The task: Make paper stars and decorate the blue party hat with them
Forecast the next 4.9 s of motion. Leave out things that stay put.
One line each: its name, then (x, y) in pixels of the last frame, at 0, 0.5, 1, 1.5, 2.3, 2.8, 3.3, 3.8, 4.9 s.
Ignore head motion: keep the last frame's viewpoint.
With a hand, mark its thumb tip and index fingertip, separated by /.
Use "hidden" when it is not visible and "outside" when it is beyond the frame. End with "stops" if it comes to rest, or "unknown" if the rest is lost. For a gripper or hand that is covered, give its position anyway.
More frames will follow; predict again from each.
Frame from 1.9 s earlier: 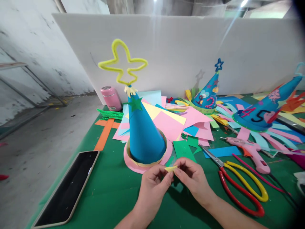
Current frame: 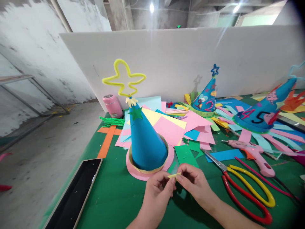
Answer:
left hand: (178, 178)/(177, 186) (177, 178)/(175, 189) (180, 180)/(180, 189) (180, 179)/(179, 184) (179, 179)/(182, 186) (180, 182)/(181, 189) (177, 179)/(177, 186) (176, 177)/(180, 187) (177, 177)/(185, 185)

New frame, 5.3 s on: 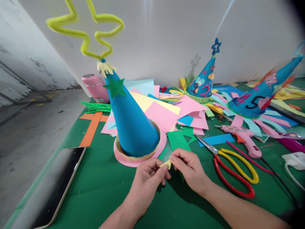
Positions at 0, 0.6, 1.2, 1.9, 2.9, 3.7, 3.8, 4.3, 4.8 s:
small folded yellow paper: (166, 164) (163, 162) (168, 162) (166, 158) (169, 166) (165, 162) (165, 163) (168, 163) (166, 160)
left hand: (169, 165)/(168, 175) (170, 165)/(170, 169) (168, 165)/(169, 172) (165, 163)/(169, 173) (166, 164)/(170, 172) (167, 165)/(170, 173) (166, 166)/(169, 172) (164, 162)/(166, 170) (168, 164)/(168, 167)
right hand: (171, 156)/(174, 168) (167, 160)/(171, 168) (173, 155)/(172, 166) (172, 160)/(166, 153) (174, 166)/(169, 171) (171, 159)/(166, 159) (171, 160)/(165, 160) (170, 163)/(169, 165) (168, 163)/(169, 166)

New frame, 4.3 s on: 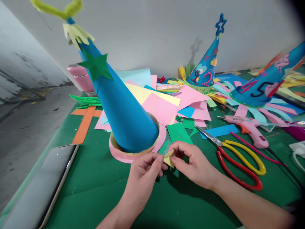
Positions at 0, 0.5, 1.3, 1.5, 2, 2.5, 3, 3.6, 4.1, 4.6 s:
small folded yellow paper: (168, 158) (166, 155) (163, 159) (164, 160) (166, 161) (167, 161) (166, 165) (167, 160) stops
left hand: (164, 157)/(167, 166) (168, 159)/(169, 162) (168, 158)/(169, 170) (166, 159)/(169, 171) (164, 158)/(171, 168) (164, 157)/(172, 169) (165, 156)/(171, 170) (165, 157)/(170, 170) (168, 160)/(173, 171) (172, 163)/(175, 173)
right hand: (171, 158)/(170, 160) (168, 158)/(170, 162) (168, 158)/(165, 157) (169, 157)/(167, 158) (173, 161)/(163, 159) (177, 163)/(163, 161) (176, 164)/(161, 164) (172, 160)/(167, 161) (173, 157)/(170, 160) (170, 154)/(173, 159)

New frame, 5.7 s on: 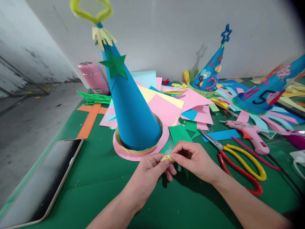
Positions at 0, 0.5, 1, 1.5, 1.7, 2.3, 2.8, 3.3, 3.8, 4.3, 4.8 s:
left hand: (172, 157)/(176, 170) (173, 159)/(175, 169) (172, 159)/(173, 169) (175, 160)/(173, 170) (175, 160)/(175, 167) (173, 159)/(172, 169) (171, 161)/(170, 171) (171, 157)/(169, 168) (169, 156)/(166, 167) (169, 156)/(168, 166) (167, 153)/(165, 163)
right hand: (172, 155)/(172, 159) (172, 156)/(171, 160) (171, 158)/(169, 160) (171, 155)/(170, 162) (171, 152)/(172, 159) (171, 154)/(168, 160) (169, 157)/(170, 164) (170, 154)/(173, 162) (170, 158)/(176, 166) (172, 158)/(177, 166) (171, 154)/(174, 161)

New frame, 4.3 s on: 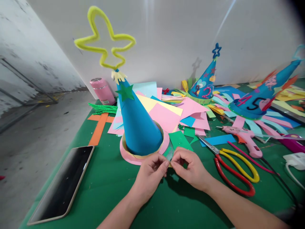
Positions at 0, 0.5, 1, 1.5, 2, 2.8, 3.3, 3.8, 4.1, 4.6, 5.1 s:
small folded yellow paper: (170, 165) (169, 162) (167, 159) (167, 160) (168, 163) (169, 162) (169, 162) (169, 164) (169, 161) stops
left hand: (169, 160)/(168, 169) (168, 158)/(166, 166) (163, 155)/(163, 164) (164, 155)/(167, 163) (167, 159)/(167, 167) (168, 159)/(169, 165) (167, 160)/(167, 167) (167, 162)/(168, 170) (165, 160)/(166, 168) (165, 157)/(165, 168) (169, 160)/(170, 169)
right hand: (172, 162)/(176, 169) (170, 159)/(173, 165) (175, 152)/(176, 159) (171, 156)/(175, 163) (170, 159)/(173, 167) (173, 159)/(175, 166) (173, 159)/(175, 167) (172, 160)/(174, 168) (174, 157)/(170, 162) (173, 165)/(166, 160) (171, 160)/(168, 163)

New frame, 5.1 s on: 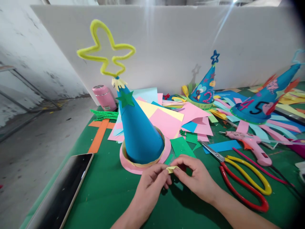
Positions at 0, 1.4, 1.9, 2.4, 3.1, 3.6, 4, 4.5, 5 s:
small folded yellow paper: (171, 169) (175, 173) (176, 172) (175, 170) (174, 168) (175, 172) (176, 166) (176, 166) (177, 170)
left hand: (171, 169)/(173, 180) (171, 171)/(177, 179) (173, 172)/(180, 178) (175, 172)/(178, 184) (174, 172)/(178, 179) (173, 171)/(179, 178) (170, 168)/(172, 179) (169, 168)/(173, 178) (174, 175)/(169, 183)
right hand: (174, 169)/(170, 172) (177, 166)/(179, 174) (176, 163)/(179, 172) (177, 163)/(179, 174) (176, 162)/(179, 173) (176, 163)/(179, 174) (173, 167)/(174, 172) (173, 166)/(175, 176) (173, 172)/(176, 182)

